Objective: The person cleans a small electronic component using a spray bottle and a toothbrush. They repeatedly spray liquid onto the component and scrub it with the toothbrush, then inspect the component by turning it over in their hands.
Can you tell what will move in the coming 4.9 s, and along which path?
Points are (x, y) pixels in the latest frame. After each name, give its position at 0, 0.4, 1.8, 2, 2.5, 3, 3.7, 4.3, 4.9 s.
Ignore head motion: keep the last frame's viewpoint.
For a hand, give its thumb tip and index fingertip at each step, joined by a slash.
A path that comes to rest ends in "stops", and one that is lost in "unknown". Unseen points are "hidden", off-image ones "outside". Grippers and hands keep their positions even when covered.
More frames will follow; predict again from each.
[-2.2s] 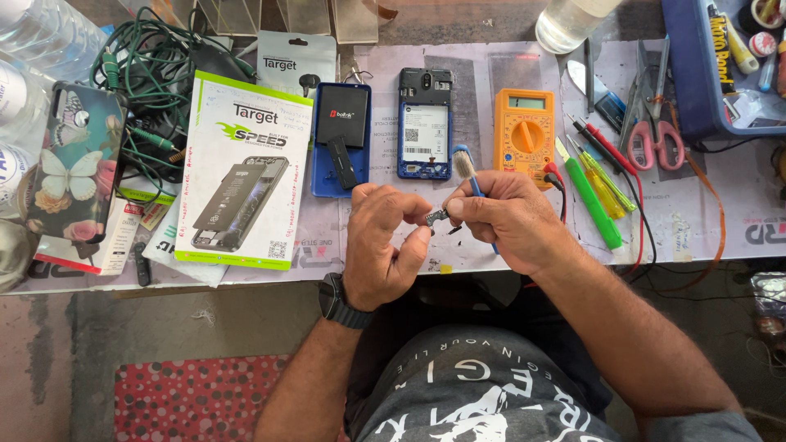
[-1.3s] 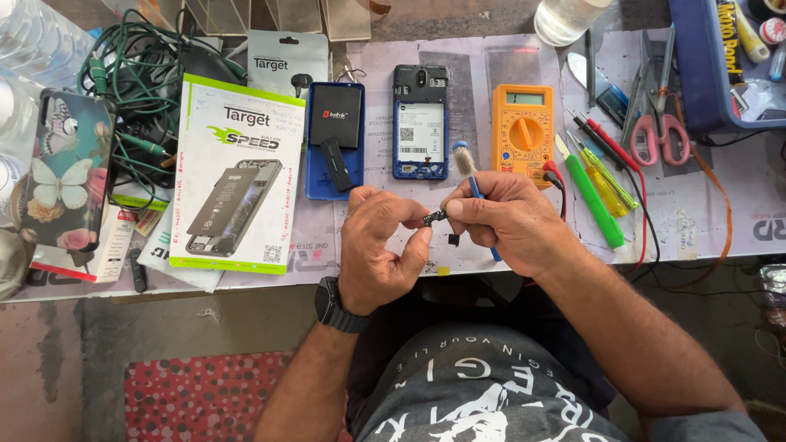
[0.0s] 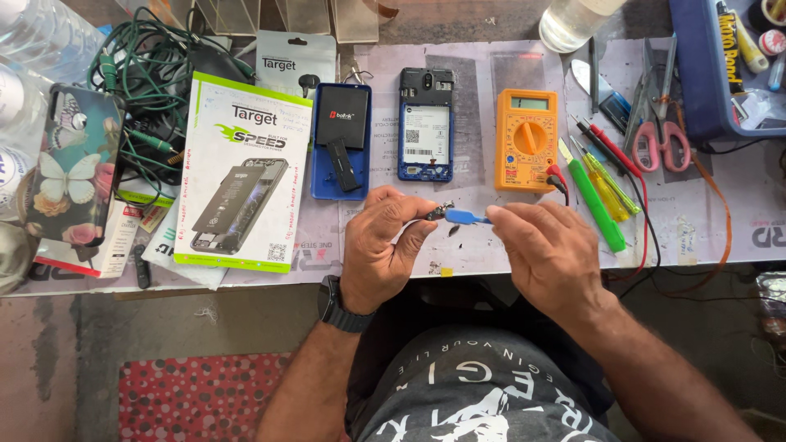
small phone circuit board: (437, 212) (436, 213) (442, 215) (455, 212) (441, 226) stops
blue toothbrush: (504, 222) (500, 216) (487, 208) (490, 223) (490, 268) (501, 254) (495, 251) stops
right hand: (498, 226)/(497, 205) (496, 226)/(492, 208) (455, 214)/(452, 205) (469, 220)/(463, 207) (462, 237)/(457, 221) (454, 239)/(463, 214) stops

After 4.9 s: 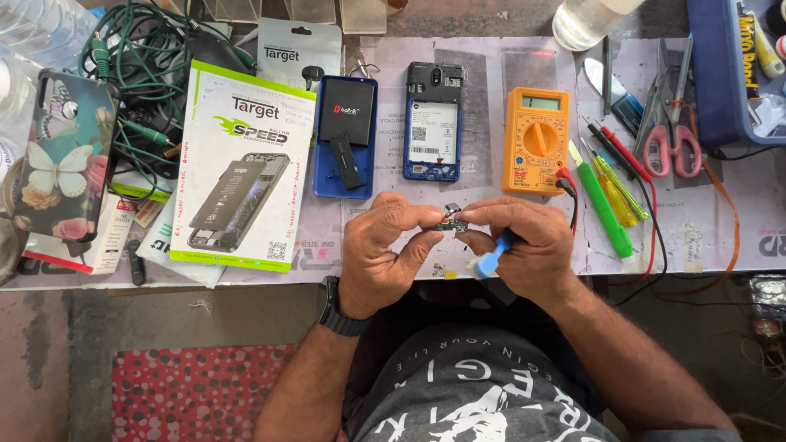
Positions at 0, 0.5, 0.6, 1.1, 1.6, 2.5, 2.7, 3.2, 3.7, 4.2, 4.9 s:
blue toothbrush: (502, 246) (538, 237) (531, 242) (566, 241) stops
right hand: (461, 238)/(472, 215) (504, 251)/(509, 222) (503, 251)/(507, 220) (459, 238)/(467, 226) (465, 238)/(460, 237) (473, 217)/(466, 233) (476, 217)/(462, 233) (480, 232)/(454, 233) (478, 237)/(456, 233) (475, 235)/(456, 232) (469, 241)/(450, 230)

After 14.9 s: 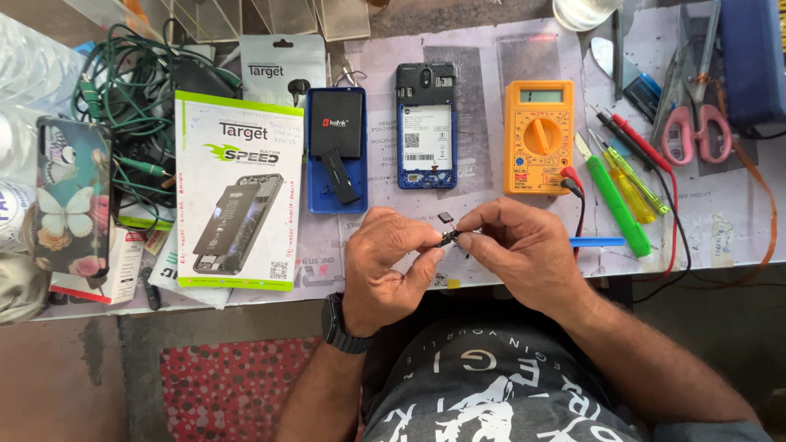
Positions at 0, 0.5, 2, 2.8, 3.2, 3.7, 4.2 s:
small phone circuit board: (450, 237) (422, 215) (431, 200) stops
blue toothbrush: (580, 242) (510, 237) (670, 147) (670, 147) (685, 166) (684, 151) (684, 151)
orange multimeter with probes: (539, 138) (539, 138) (539, 138) (539, 138) (597, 91) stops
green craft knife: (617, 204) (617, 204) (617, 204) (617, 204) (672, 175) (633, 188) (633, 188)
left hand: (440, 250)/(436, 240) (413, 221)/(414, 214) (434, 214)/(437, 211) (417, 211)/(421, 207) (422, 210)/(425, 206) (423, 208)/(423, 202) (420, 207)/(420, 200)
right hand: (466, 241)/(462, 227) (522, 249)/(513, 235) (488, 249)/(503, 245) (522, 210)/(563, 164) (547, 163)/(589, 105) (476, 235)/(491, 207) (481, 208)/(485, 195)

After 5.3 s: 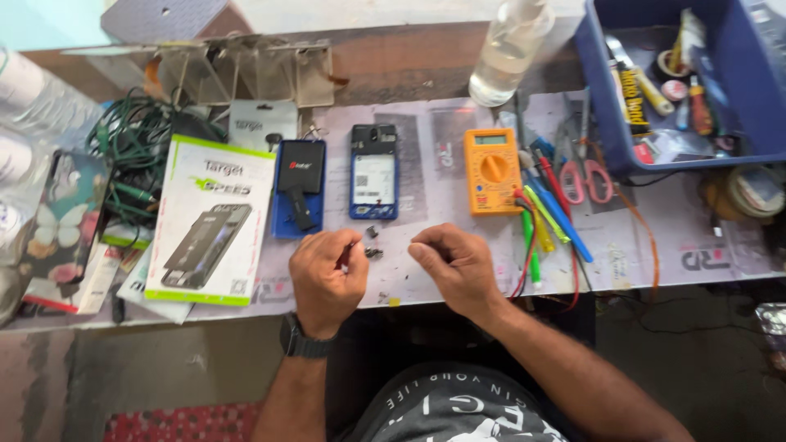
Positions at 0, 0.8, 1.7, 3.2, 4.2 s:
small phone circuit board: (373, 252) (373, 252) (373, 252) (379, 257) (382, 266)
left hand: (358, 243)/(358, 241) (348, 242)/(348, 238) (356, 259)/(356, 238) (368, 254)/(365, 239) (360, 259)/(364, 247)
right hand: (414, 250)/(417, 247) (420, 249)/(423, 242) (420, 246)/(423, 239) (383, 268)/(380, 254) (392, 260)/(397, 250)

